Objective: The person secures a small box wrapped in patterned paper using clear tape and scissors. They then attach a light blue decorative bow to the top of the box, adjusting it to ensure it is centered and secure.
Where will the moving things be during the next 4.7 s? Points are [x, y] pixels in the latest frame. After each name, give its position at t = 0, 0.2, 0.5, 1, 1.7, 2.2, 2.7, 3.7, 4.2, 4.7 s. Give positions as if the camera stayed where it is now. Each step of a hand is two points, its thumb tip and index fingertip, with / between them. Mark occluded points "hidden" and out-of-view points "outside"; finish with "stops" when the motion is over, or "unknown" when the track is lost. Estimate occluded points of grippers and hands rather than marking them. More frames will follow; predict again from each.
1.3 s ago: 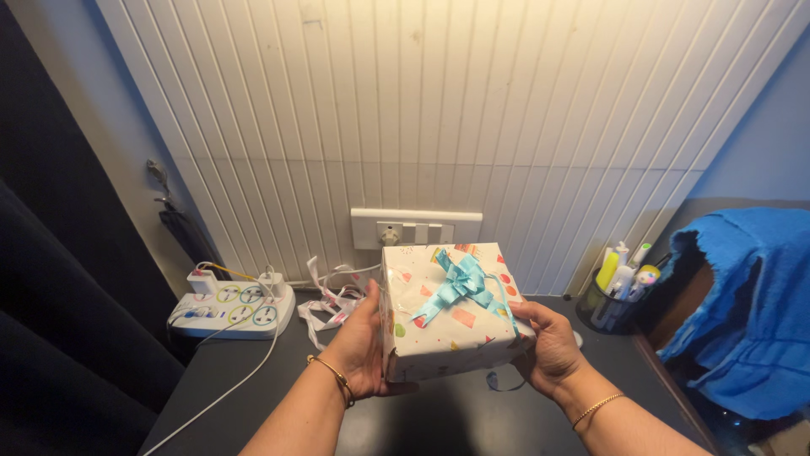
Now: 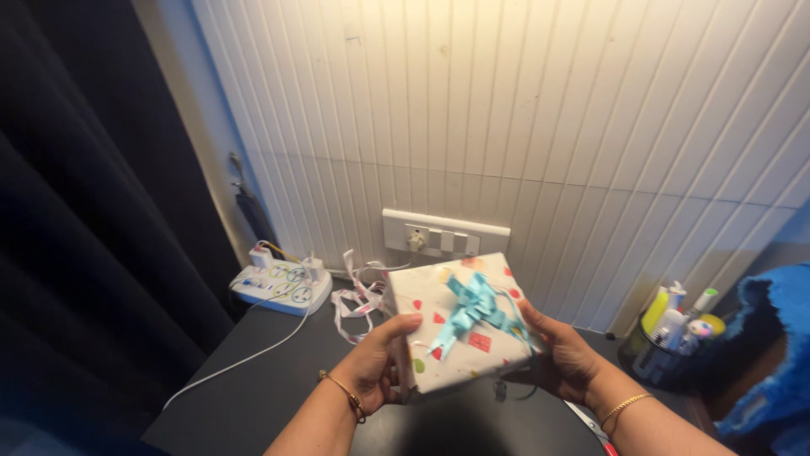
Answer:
wrapped gift box with light blue bow: [461, 327] [476, 334] [491, 334] [492, 338] [433, 344] [448, 342] [480, 348] [480, 331] [453, 350] [442, 354]
left hand: [415, 317]/[435, 339] [400, 292]/[437, 331] [363, 268]/[442, 315] [370, 276]/[447, 320] [386, 333]/[413, 341] [428, 378]/[384, 314] [450, 394]/[406, 303] [457, 387]/[403, 304] [418, 359]/[396, 334] [382, 333]/[418, 342]
right hand: [526, 302]/[493, 317] [531, 308]/[501, 329] [545, 318]/[499, 345] [543, 327]/[499, 354] [474, 279]/[448, 322] [502, 275]/[459, 307] [528, 281]/[485, 293] [516, 271]/[479, 288] [484, 311]/[463, 326] [483, 335]/[468, 341]

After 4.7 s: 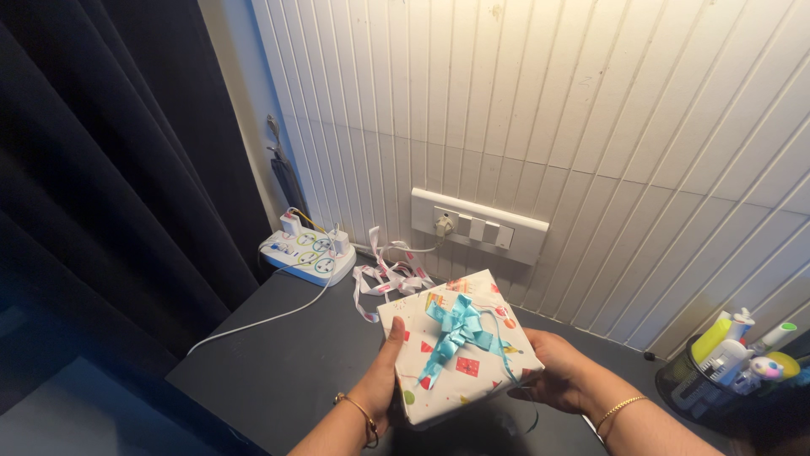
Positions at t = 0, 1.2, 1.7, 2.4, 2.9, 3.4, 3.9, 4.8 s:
wrapped gift box with light blue bow: [458, 351] [466, 385] [456, 390] [449, 363] stops
left hand: [398, 319]/[435, 334] [427, 321]/[449, 379] [419, 331]/[439, 386] [406, 328]/[436, 347] [404, 318]/[435, 336] [412, 336]/[417, 329] [405, 329]/[401, 318] [441, 410]/[429, 354]
right hand: [507, 336]/[490, 340] [533, 335]/[486, 411] [519, 333]/[480, 416] [516, 331]/[463, 364] [513, 343]/[464, 361] [512, 349]/[491, 370] [524, 322]/[502, 340] [491, 406]/[487, 354]

